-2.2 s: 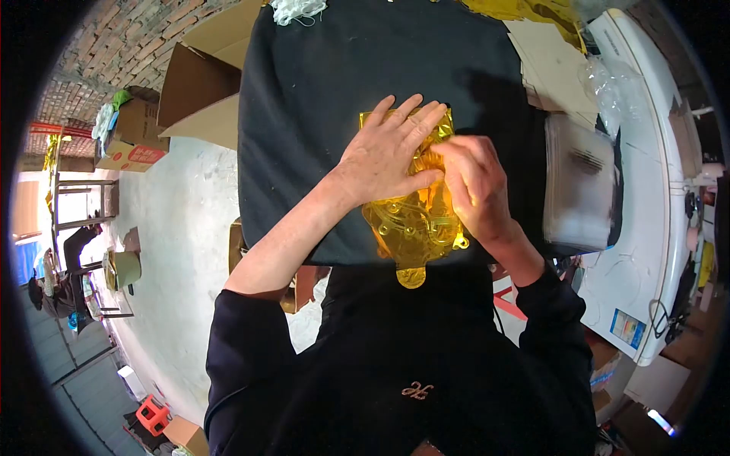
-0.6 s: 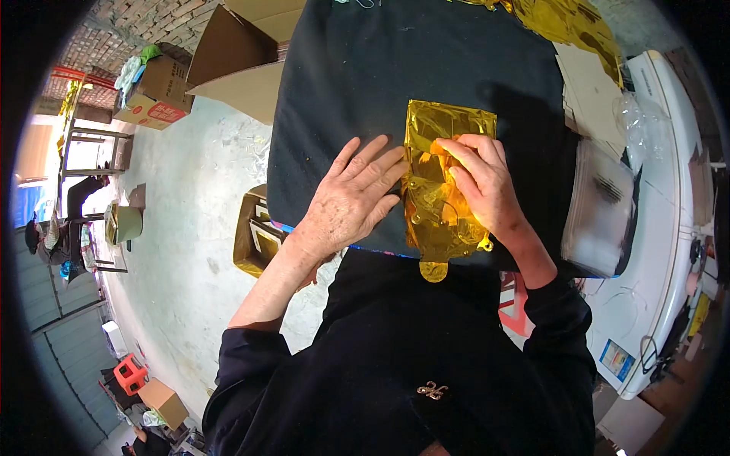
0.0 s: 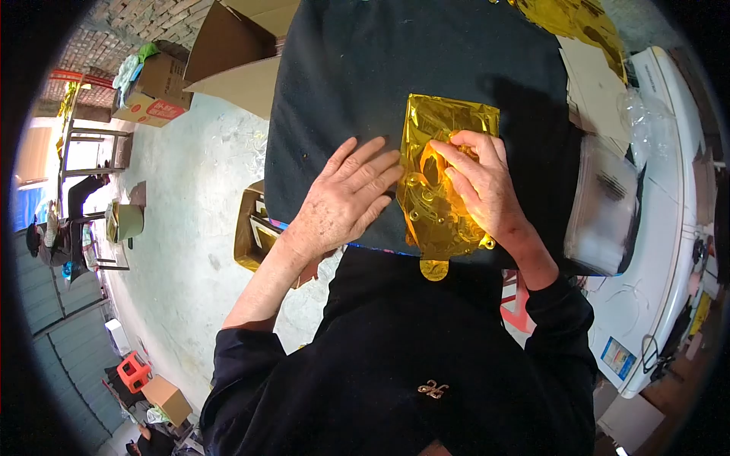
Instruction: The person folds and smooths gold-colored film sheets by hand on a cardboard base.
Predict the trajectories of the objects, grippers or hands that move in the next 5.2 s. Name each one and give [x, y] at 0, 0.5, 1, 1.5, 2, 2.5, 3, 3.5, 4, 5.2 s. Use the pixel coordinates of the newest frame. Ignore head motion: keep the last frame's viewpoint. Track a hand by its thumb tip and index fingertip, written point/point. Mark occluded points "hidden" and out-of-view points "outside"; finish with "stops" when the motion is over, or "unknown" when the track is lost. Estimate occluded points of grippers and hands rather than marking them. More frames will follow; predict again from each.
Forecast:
left hand: [390, 202]/[401, 169] [384, 206]/[402, 176] [383, 211]/[401, 185] [386, 208]/[405, 185] [392, 203]/[403, 180] [406, 201]/[414, 180] [394, 202]/[396, 167] [404, 177]/[399, 162] [410, 172]/[407, 163] [417, 212]/[419, 177]
right hand: [450, 172]/[435, 145] [452, 172]/[435, 145] [453, 173]/[434, 144] [454, 172]/[436, 145] [436, 190]/[436, 147] [440, 200]/[435, 152] [452, 183]/[445, 157] [461, 178]/[458, 176] [461, 175]/[457, 172] [442, 195]/[428, 154]

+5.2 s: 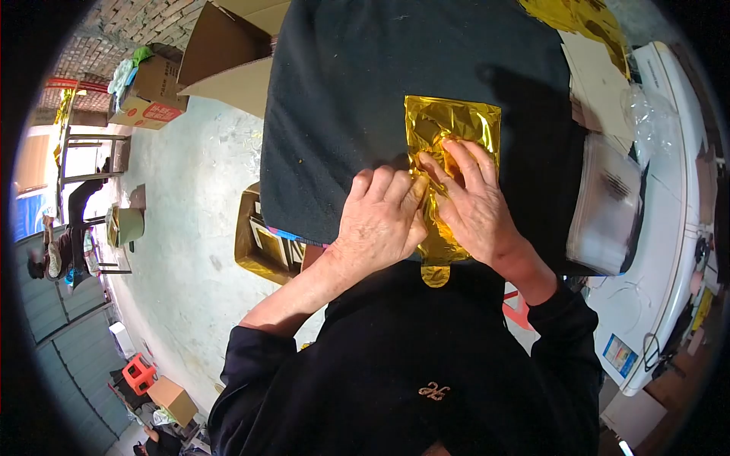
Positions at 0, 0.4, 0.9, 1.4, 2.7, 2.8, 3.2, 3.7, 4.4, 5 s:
gold foil balloon sheet: [451, 179] [450, 179] [449, 180] [448, 178] [453, 180] [453, 179] [454, 180] [453, 186] [452, 191] [449, 204]
left hand: [417, 216]/[419, 181] [412, 222]/[420, 184] [399, 166]/[413, 139] [403, 168]/[415, 123] [468, 155]/[479, 112] [467, 151]/[477, 110] [463, 156]/[480, 119] [463, 167]/[476, 131] [463, 170]/[479, 137] [457, 204]/[479, 166]
right hand: [442, 199]/[427, 157] [442, 200]/[427, 157] [439, 204]/[426, 155] [447, 196]/[440, 156] [429, 213]/[425, 167] [427, 212]/[425, 165] [424, 254]/[434, 199] [459, 171]/[480, 121] [469, 276]/[485, 212] [469, 250]/[468, 238]

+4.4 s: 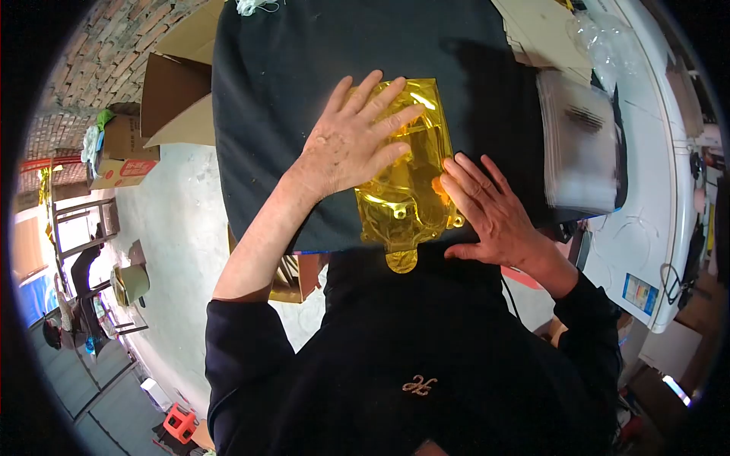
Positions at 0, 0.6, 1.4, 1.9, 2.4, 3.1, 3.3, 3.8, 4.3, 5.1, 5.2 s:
gold foil balloon sheet: [403, 168] [401, 181] [399, 157] [401, 155] [398, 149] [396, 147] [397, 147] [400, 148] [391, 151] stops
left hand: [408, 144]/[417, 107] [411, 179]/[425, 135] [396, 181]/[424, 147] [361, 179]/[385, 165] [367, 174]/[358, 178] [411, 213]/[421, 161] [408, 215]/[422, 154] [395, 183]/[372, 113] [377, 188]/[362, 138] [373, 185]/[359, 131] [374, 183]/[360, 129]
right hand: [446, 248]/[442, 180] [434, 222]/[428, 210] [432, 166]/[432, 171] [435, 161]/[430, 165] [438, 160]/[436, 170] [437, 161]/[438, 169] [436, 165]/[435, 169] [435, 168]/[440, 166] [433, 171]/[440, 169] [445, 182]/[452, 177] [442, 181]/[453, 180]

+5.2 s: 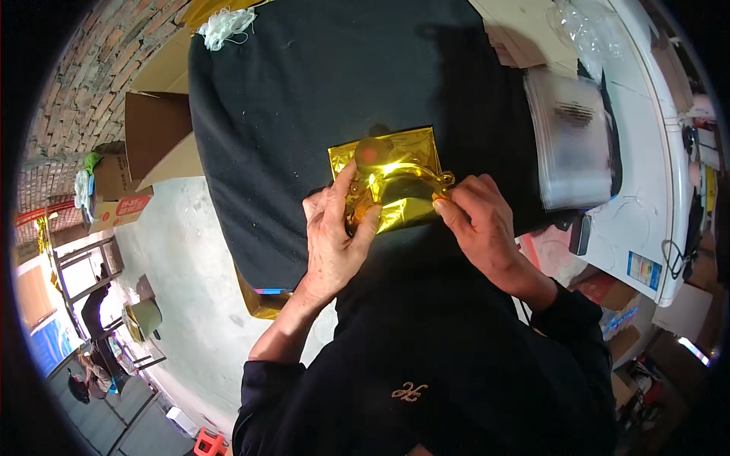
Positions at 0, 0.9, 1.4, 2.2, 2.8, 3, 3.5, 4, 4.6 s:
left hand: [372, 213]/[351, 164] [424, 259]/[425, 198] [419, 257]/[420, 190] stops
right hand: [438, 203]/[449, 201] [435, 206]/[447, 207] [439, 204]/[449, 197] [436, 209]/[442, 176] [427, 208]/[429, 176] [428, 207]/[434, 172] [439, 196]/[438, 177] [439, 192]/[438, 175] [432, 182]/[437, 178]

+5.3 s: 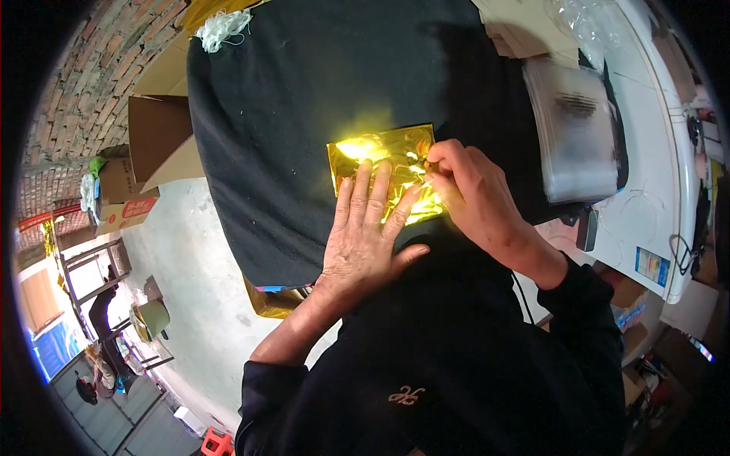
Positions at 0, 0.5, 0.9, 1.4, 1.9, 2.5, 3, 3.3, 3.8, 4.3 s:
right hand: [430, 177]/[437, 165] [427, 191]/[436, 171] [429, 195]/[437, 175] [430, 185]/[435, 182] [422, 185]/[427, 167] [394, 255]/[389, 164] [390, 248]/[392, 161] [392, 226]/[388, 157] [391, 168]/[384, 153] [388, 153]/[388, 149]

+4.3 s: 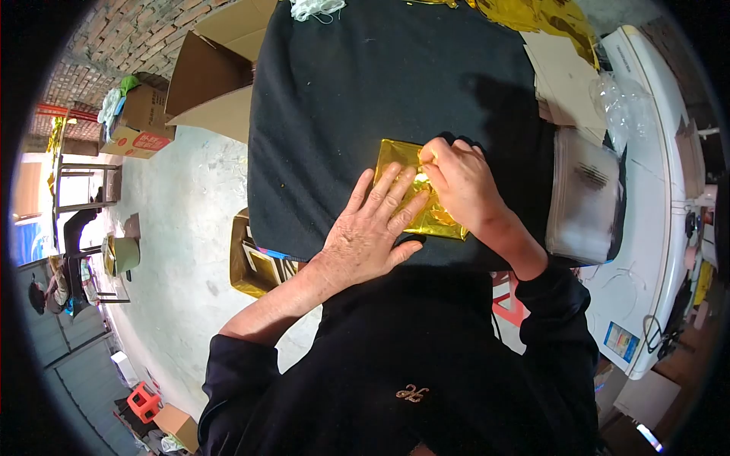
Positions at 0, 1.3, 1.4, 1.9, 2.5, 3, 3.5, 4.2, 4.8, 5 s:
gold foil balloon sheet: [423, 188] [422, 189] [423, 188] [419, 188] [416, 190] [409, 158] [375, 119] [325, 111] [330, 71] [356, 66]
beige cardboard backing card: [566, 80] [566, 80] [566, 80] [566, 80] [566, 80] [566, 80] [556, 75] [555, 68] [440, 146] [436, 147]
left hand: [421, 245]/[425, 192] [403, 213]/[411, 167] [407, 193]/[418, 149] [414, 173]/[408, 148] [415, 182]/[402, 168] [388, 151]/[394, 141] [344, 118]/[357, 111] [302, 125]/[316, 114] [304, 81]/[306, 75] [324, 75]/[313, 88]
right hand: [426, 166]/[428, 162] [404, 261]/[419, 193] [403, 260]/[418, 191] [402, 257]/[418, 188] [408, 255]/[415, 195] [533, 99]/[568, 79] [539, 98]/[546, 95] [530, 89]/[533, 91] [467, 152]/[485, 133] [475, 167]/[493, 151]

